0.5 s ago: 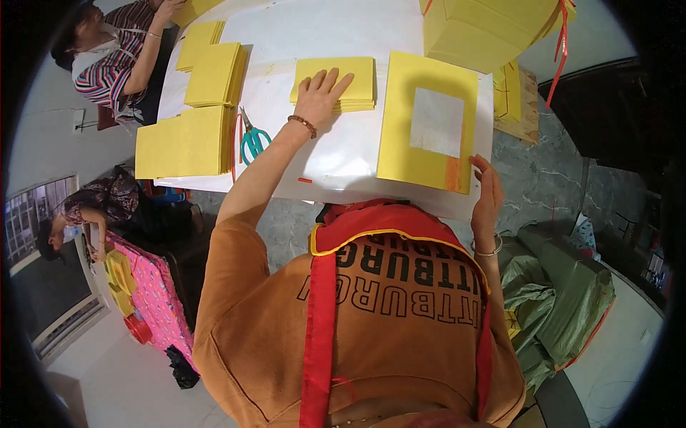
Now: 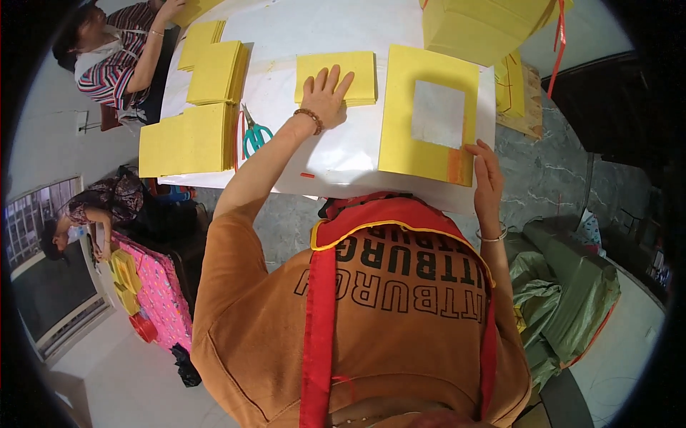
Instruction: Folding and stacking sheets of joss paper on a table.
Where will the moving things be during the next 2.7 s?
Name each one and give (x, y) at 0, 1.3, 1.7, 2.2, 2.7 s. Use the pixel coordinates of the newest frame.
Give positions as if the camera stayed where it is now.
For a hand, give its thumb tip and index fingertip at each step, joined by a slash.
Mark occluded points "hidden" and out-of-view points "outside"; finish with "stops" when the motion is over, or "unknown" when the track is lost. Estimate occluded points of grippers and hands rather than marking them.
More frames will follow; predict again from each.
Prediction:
yellow joss paper sheet with silver foil square: (431, 113) (428, 114) (430, 116) (431, 147) (431, 137)
left hand: (340, 103)/(351, 74) (426, 151)/(423, 151) (429, 160)/(430, 151) (386, 149)/(405, 140) (400, 124)/(393, 125)
right hand: (480, 157)/(469, 148) (481, 150)/(462, 144) (460, 159)/(461, 145) (461, 180)/(461, 161) (460, 148)/(465, 126)

